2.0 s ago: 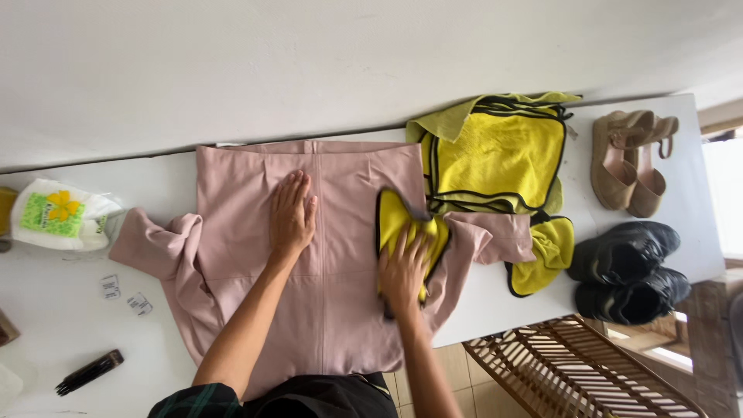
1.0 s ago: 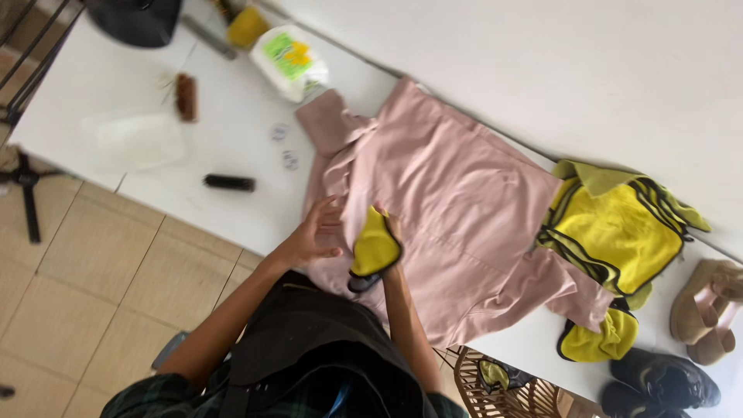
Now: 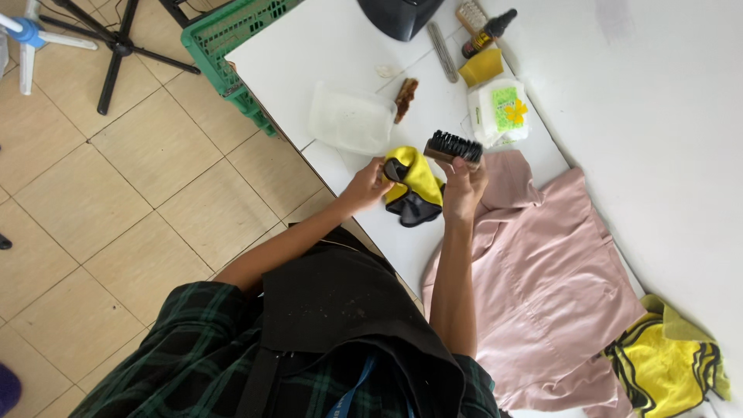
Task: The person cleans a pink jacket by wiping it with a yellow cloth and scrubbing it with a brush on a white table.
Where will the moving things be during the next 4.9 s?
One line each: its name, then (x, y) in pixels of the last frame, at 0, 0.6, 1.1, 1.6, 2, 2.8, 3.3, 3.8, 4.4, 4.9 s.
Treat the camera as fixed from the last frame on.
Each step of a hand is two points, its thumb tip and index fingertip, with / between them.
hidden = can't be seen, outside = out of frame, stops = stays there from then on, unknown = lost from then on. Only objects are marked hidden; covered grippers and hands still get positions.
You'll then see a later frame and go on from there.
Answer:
black-bristled wooden brush: (454, 149) (349, 121) (350, 117) (379, 105) (374, 125) (540, 271) (525, 247) (548, 263) (576, 283) (581, 272)
left hand: (403, 181)/(402, 164) (387, 177)/(381, 168) (387, 178)/(380, 173) (394, 173)/(387, 152) (388, 182)/(386, 157) (519, 261)/(542, 247) (503, 258)/(525, 217) (498, 252)/(559, 228) (504, 235)/(564, 196) (510, 236)/(564, 196)
right hand: (453, 155)/(462, 144) (339, 135)/(352, 115) (341, 130)/(349, 113) (372, 110)/(393, 95) (366, 123)/(386, 120) (561, 266)/(560, 274) (523, 245)/(528, 242) (525, 215)/(532, 213) (581, 274)/(591, 284) (586, 261)/(594, 267)

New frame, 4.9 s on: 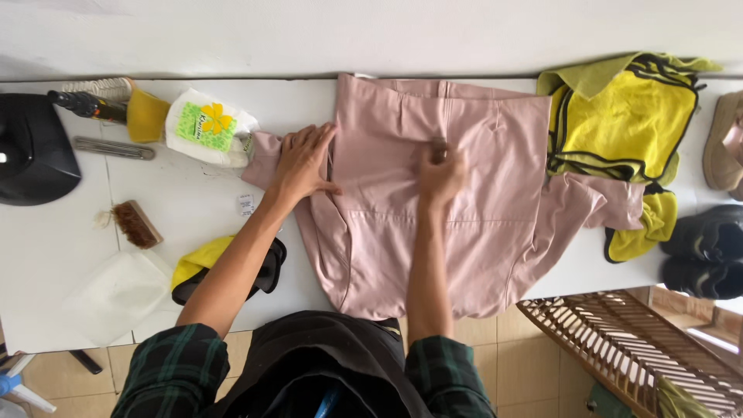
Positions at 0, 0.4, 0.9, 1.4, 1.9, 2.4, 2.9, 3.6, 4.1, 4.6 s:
black-bristled wooden brush: (439, 153) (455, 140) (405, 119) (442, 108) (444, 102) (415, 136) (365, 85) (350, 125) (345, 130) (363, 85)
left hand: (344, 206)/(341, 124) (342, 200)/(343, 122) (344, 203)/(340, 106) (342, 201)/(340, 107) (341, 201)/(341, 111) (342, 200)/(341, 107) (346, 200)/(334, 106) (340, 200)/(323, 107) (337, 200)/(327, 109) (341, 202)/(319, 139)
right hand: (426, 147)/(438, 144) (443, 134)/(456, 136) (395, 113)/(402, 113) (421, 106)/(441, 106) (428, 103)/(446, 102) (403, 145)/(414, 131) (343, 89)/(357, 74) (337, 136)/(336, 120) (322, 135)/(323, 126) (350, 95)/(366, 82)

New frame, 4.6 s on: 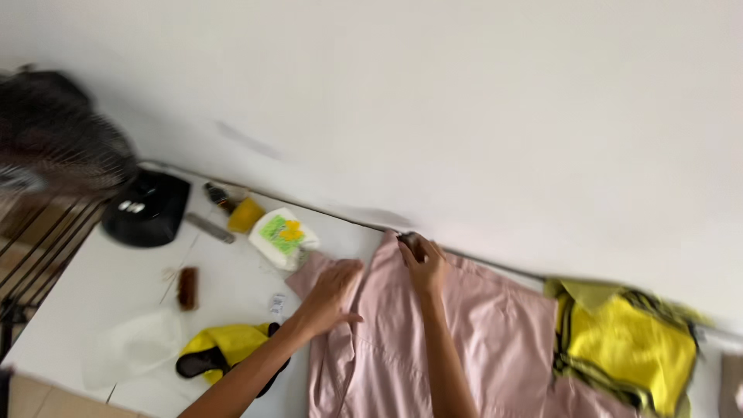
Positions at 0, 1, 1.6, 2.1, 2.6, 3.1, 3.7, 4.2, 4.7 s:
black-bristled wooden brush: (410, 244) (124, 353) (87, 345) (120, 337) (344, 312) (406, 246) (392, 236) (402, 251) (391, 294)
left hand: (363, 329)/(365, 271) (208, 396)/(221, 378) (198, 404)/(229, 378) (217, 398)/(239, 364) (288, 367)/(285, 366) (389, 254)/(406, 235) (376, 243)/(396, 226) (388, 256)/(399, 241) (387, 261)/(403, 243)
right hand: (399, 247)/(413, 242) (126, 369)/(116, 347) (79, 359)/(82, 335) (108, 355)/(119, 328) (336, 305)/(363, 299) (400, 249)/(402, 232) (384, 246)/(386, 226) (392, 256)/(399, 244) (382, 299)/(376, 284)

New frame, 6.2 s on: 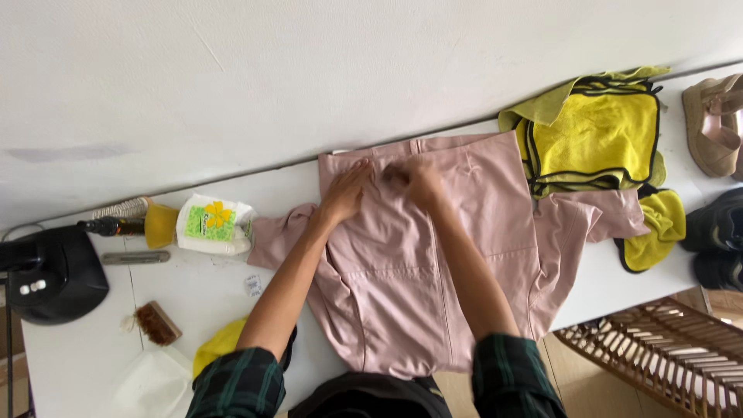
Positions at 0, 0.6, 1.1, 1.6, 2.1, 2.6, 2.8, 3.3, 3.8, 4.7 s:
black-bristled wooden brush: (396, 174) (385, 258) (334, 221) (339, 261) (430, 248) (398, 247) (351, 252) (359, 251) (355, 226) (352, 212)
left hand: (370, 192)/(380, 158) (328, 187)/(331, 155) (327, 171)/(318, 161) (330, 185)/(330, 163) (349, 271)/(345, 233) (350, 291)/(332, 227) (347, 287)/(330, 227) (355, 286)/(330, 228) (354, 293)/(329, 228) (346, 262)/(327, 196)
right hand: (387, 188)/(392, 179) (381, 274)/(371, 256) (318, 222)/(340, 221) (324, 277)/(341, 270) (404, 250)/(415, 251) (384, 250)/(391, 245) (340, 258)/(353, 247) (352, 257)/(356, 252) (351, 229)/(353, 227) (338, 217)/(350, 207)

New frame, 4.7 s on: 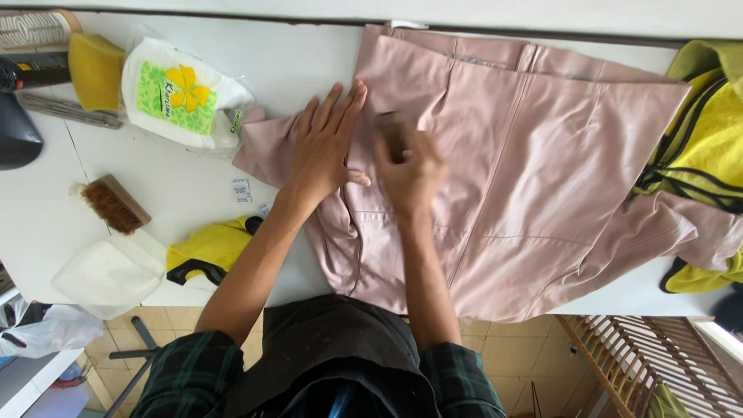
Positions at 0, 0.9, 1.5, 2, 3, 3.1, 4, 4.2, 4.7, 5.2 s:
black-bristled wooden brush: (394, 136) (400, 105) (382, 72) (402, 62) (468, 70) (489, 76) (536, 88) (463, 100) (474, 194) (478, 214)
left hand: (365, 194)/(364, 95) (368, 194)/(356, 91) (380, 172)/(363, 79) (390, 172)/(373, 51) (390, 168)/(371, 50) (390, 168)/(372, 46) (458, 181)/(462, 67) (449, 176)/(461, 68) (455, 178)/(462, 68) (455, 179)/(460, 71)
right hand: (371, 135)/(394, 127) (373, 96)/(400, 86) (356, 71)/(381, 63) (372, 63)/(395, 57) (437, 71)/(453, 61) (464, 76)/(486, 73) (514, 87)/(535, 87) (438, 103)/(465, 91) (458, 195)/(483, 187) (461, 209)/(480, 205)

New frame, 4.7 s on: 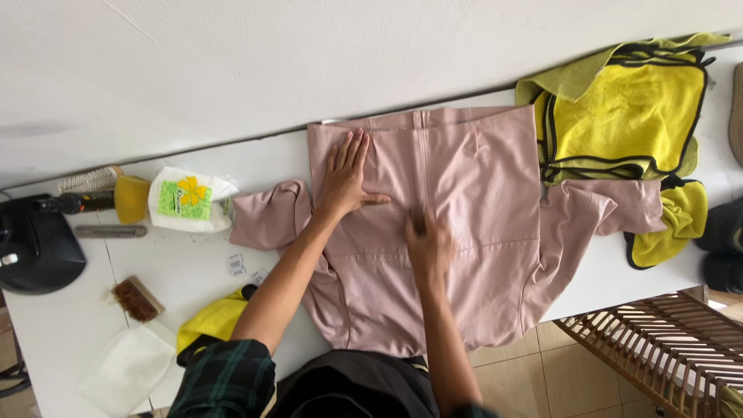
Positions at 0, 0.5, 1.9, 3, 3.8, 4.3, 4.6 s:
black-bristled wooden brush: (418, 221) (428, 236) (353, 166) (354, 120) (316, 130) (314, 130) (305, 132)
left hand: (396, 210)/(371, 135) (397, 211)/(371, 138) (324, 180)/(317, 147) (302, 186)/(310, 156) (291, 171)/(301, 156) (279, 177)/(303, 160) (280, 176)/(302, 161)
right hand: (406, 225)/(423, 214) (413, 236)/(426, 228) (342, 182)/(342, 166) (349, 132)/(342, 113) (312, 142)/(302, 142) (313, 143)/(294, 132) (303, 146)/(299, 135)

